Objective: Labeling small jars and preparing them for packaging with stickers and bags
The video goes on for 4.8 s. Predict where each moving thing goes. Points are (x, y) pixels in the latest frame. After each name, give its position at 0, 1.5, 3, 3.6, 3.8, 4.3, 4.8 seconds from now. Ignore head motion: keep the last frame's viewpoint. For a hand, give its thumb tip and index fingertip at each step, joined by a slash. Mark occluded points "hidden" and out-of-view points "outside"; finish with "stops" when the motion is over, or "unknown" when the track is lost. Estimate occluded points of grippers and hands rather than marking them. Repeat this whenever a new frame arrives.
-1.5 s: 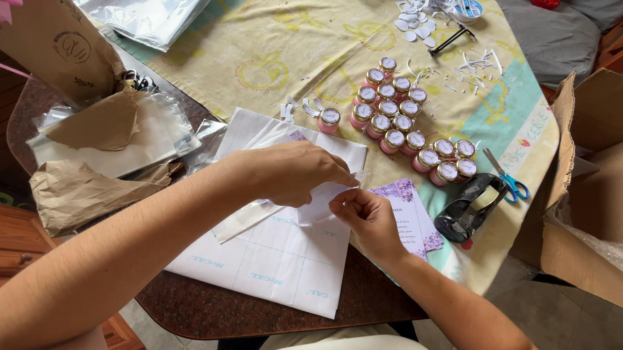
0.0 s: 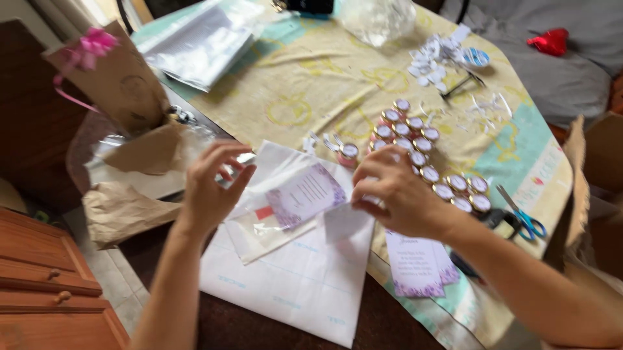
clear favor bag packed with jar and card: (347, 220) (271, 99) stops
clear cellophane bag: hidden hidden hidden hidden (291, 194) (296, 197) (313, 199)
left hand: (254, 168)/(252, 150) (257, 188)/(256, 173) (253, 84)/(259, 56) (280, 155)/(279, 145) (296, 231)/(295, 189) (286, 215)/(291, 213) (311, 216)/(309, 226)
right hand: (354, 203)/(358, 201) (272, 73)/(277, 59) (433, 271)/(429, 260) (424, 270)/(423, 264) (425, 268)/(423, 264) (412, 281)/(411, 269) (395, 245)/(360, 230)

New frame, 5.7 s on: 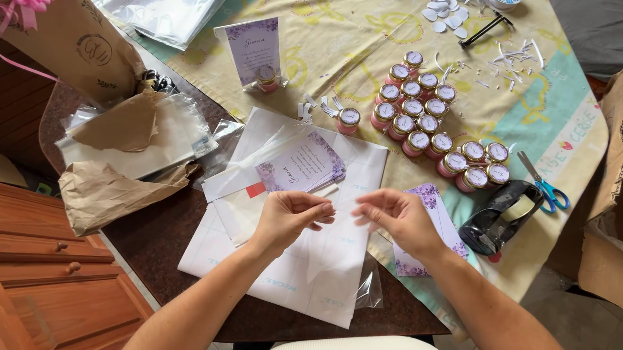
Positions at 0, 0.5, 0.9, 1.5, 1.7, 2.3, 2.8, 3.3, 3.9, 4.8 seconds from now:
clear cellophane bag: (341, 255) (339, 269) (338, 273) (339, 274) (345, 274) (350, 262) (346, 265) (344, 262) stops
small pink jar with gold lid: (416, 143) (416, 143) (416, 143) (416, 143) (416, 143) (416, 143) (416, 143) (416, 143) (414, 146) (400, 161)
left hand: (332, 206)/(331, 202) (342, 224)/(338, 207) (339, 222)/(340, 211) (347, 230)/(341, 235) (346, 235)/(337, 240) (326, 214)/(320, 219) (324, 215)/(319, 220) (321, 213)/(318, 218) stops
right hand: (362, 209)/(356, 201) (352, 225)/(353, 224) (352, 223)/(353, 224) (352, 223)/(354, 219) (355, 222)/(355, 218) (416, 236)/(414, 201) (416, 238)/(418, 196) (430, 199)/(435, 194) (408, 155)/(424, 137) (433, 148)/(448, 139)

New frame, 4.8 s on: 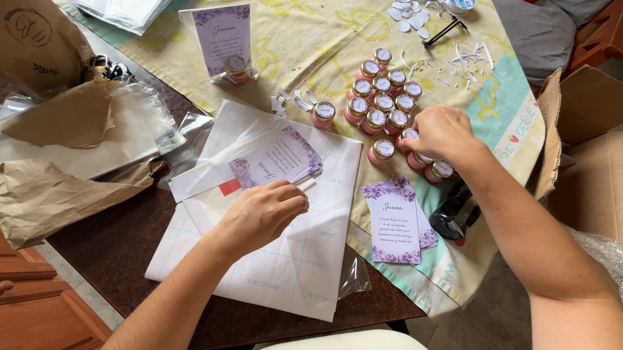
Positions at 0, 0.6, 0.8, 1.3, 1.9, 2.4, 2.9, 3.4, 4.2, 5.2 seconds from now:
clear cellophane bag: (326, 253) (328, 254) (328, 253) (328, 254) (337, 248) (332, 244) (334, 222) (340, 205) (339, 194) (332, 195)
small pink jar with gold lid: (408, 139) (397, 140) (394, 148) (395, 149) (374, 148) (346, 187) (342, 195) (346, 194) (340, 187) (332, 194)
left hand: (302, 206)/(301, 212) (304, 207)/(302, 212) (303, 207)/(301, 212) (304, 208)/(301, 213) (324, 210)/(321, 212) (336, 204)/(333, 206) (345, 198)/(343, 199) (346, 202)/(343, 187) (348, 203)/(344, 162) (325, 220)/(315, 177)
right hand: (405, 143)/(417, 134) (399, 144)/(404, 136) (392, 134)/(411, 139) (399, 160)/(397, 141) (377, 175)/(376, 135) (350, 205)/(346, 177) (346, 196)/(343, 183) (347, 209)/(346, 187) (347, 204)/(327, 171) (344, 207)/(332, 177)

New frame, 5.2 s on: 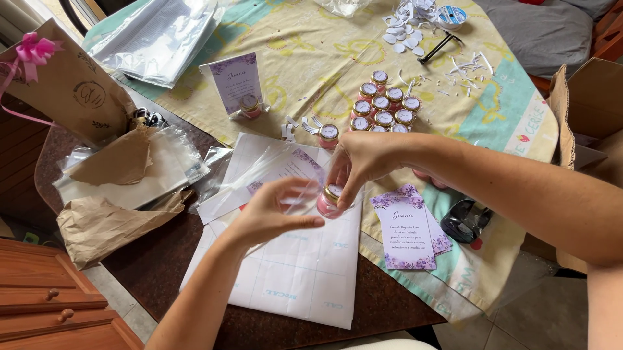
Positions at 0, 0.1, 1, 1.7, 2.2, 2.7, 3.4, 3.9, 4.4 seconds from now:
clear cellophane bag: (332, 201) (330, 199) (326, 196) (328, 198) (337, 171) (325, 178) (323, 177) (326, 180) (331, 185)
small pink jar with gold lid: (330, 200) (328, 199) (322, 194) (327, 209) (326, 177) (309, 179) (311, 186) (309, 185) (311, 191)
left hand: (325, 223)/(317, 188) (335, 223)/(332, 199) (335, 208)/(331, 189) (302, 191)/(311, 174) (319, 197)/(314, 173) (317, 194)/(310, 171) (327, 206)/(312, 176) (337, 208)/(336, 193) (335, 208)/(327, 186)
right hand: (342, 210)/(333, 187) (335, 210)/(329, 190) (335, 208)/(325, 182) (344, 219)/(328, 195) (338, 193)/(328, 165) (328, 181)/(323, 164) (325, 201)/(314, 175) (319, 206)/(318, 175) (322, 206)/(322, 180)

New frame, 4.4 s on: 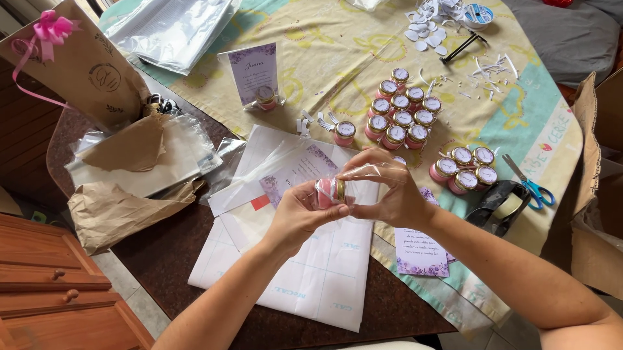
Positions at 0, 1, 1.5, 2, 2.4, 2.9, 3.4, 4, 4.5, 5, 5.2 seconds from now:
clear cellophane bag: (350, 188) (335, 194) (329, 197) (346, 209) (340, 215) (354, 214) (359, 215) (350, 210) (346, 208) stops
small pink jar with gold lid: (330, 192) (324, 187) (310, 190) (341, 225) (333, 228) (337, 234) stops
purple floral Juana card: (421, 241) (421, 241) (421, 241) (421, 241) (421, 241) (421, 241) (421, 241) (417, 242) (456, 168) (419, 162) (388, 181)
left hand: (353, 212)/(345, 188) (339, 201)/(328, 181) (338, 194)/(329, 179) (347, 244)/(345, 214) (338, 243)/(341, 215) (353, 243)/(357, 198) (339, 231)/(335, 232) (313, 209)/(311, 217) (315, 216)/(303, 223) stops
right hand: (340, 209)/(342, 182) (342, 201)/(341, 174) (350, 195)/(338, 199) (370, 190)/(347, 200) (376, 257)/(356, 218) (381, 240)/(400, 224) (430, 211)/(438, 192) (431, 219)/(432, 202) (525, 152)/(533, 138) (483, 138)/(487, 136) (456, 158)/(448, 155)

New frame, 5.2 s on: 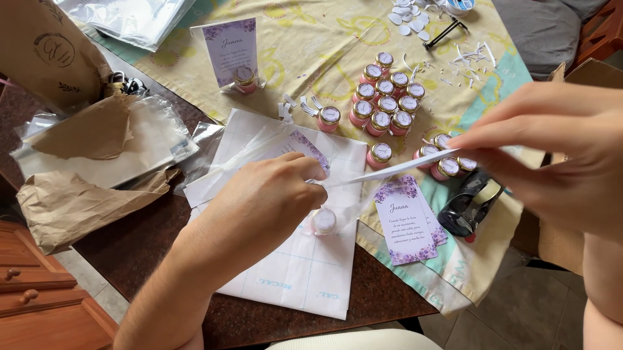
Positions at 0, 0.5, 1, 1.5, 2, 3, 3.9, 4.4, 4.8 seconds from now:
clear cellophane bag: (334, 197) (334, 204) (336, 213) (336, 206) (334, 201) (337, 200) (330, 202) (329, 198) (333, 192)
small pink jar with gold lid: (323, 222) (323, 222) (323, 222) (323, 222) (323, 222) (326, 210) stops
purple floral Juana card: (394, 170) (346, 190) (349, 203) (344, 193) (344, 180) (349, 181) (342, 194) (335, 185) (338, 180)
left hand: (306, 205)/(289, 214) (312, 208)/(299, 218) (324, 221)/(302, 227) (320, 211)/(307, 218) (310, 195)/(284, 210) (310, 193)/(303, 203) (309, 187)/(327, 192) (309, 180)/(324, 188) (307, 191)/(317, 186)
right hand: (459, 145)/(451, 142) (373, 205)/(375, 200) (368, 222)/(371, 216) (361, 217)/(356, 193) (376, 179)/(361, 167) (367, 190)/(363, 181) (369, 203)/(358, 202) (361, 184)/(355, 190) (354, 179)/(353, 153)

